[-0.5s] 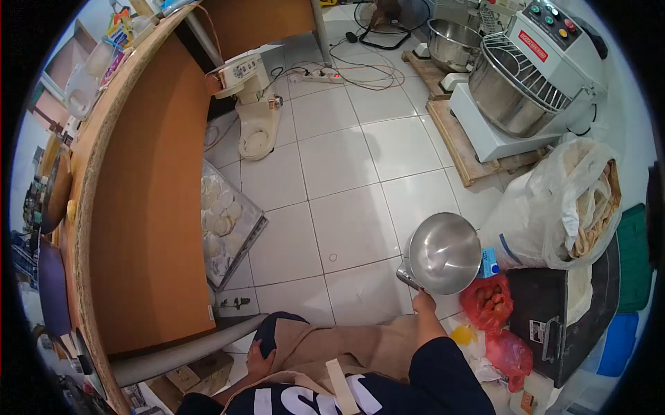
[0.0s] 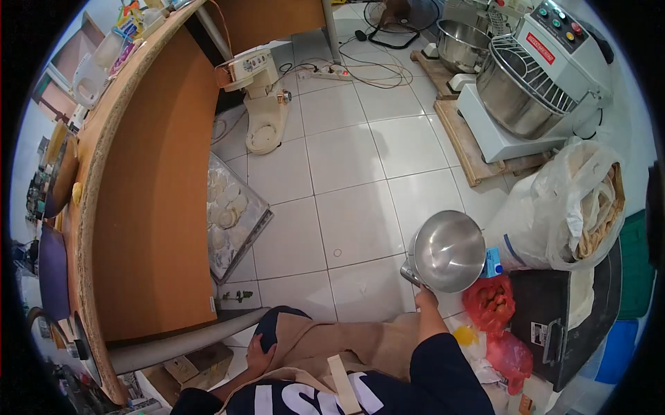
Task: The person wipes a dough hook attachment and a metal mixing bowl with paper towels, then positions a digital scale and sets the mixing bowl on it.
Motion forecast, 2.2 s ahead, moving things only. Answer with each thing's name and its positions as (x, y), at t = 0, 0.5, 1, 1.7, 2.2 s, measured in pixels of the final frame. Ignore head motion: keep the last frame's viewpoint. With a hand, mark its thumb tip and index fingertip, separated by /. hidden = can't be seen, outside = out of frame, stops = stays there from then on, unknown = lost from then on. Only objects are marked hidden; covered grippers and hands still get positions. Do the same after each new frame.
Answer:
right hand: (418, 302)/(424, 282) (420, 303)/(426, 281) (408, 289)/(412, 273) (260, 339)/(240, 305) (332, 331)/(330, 311)

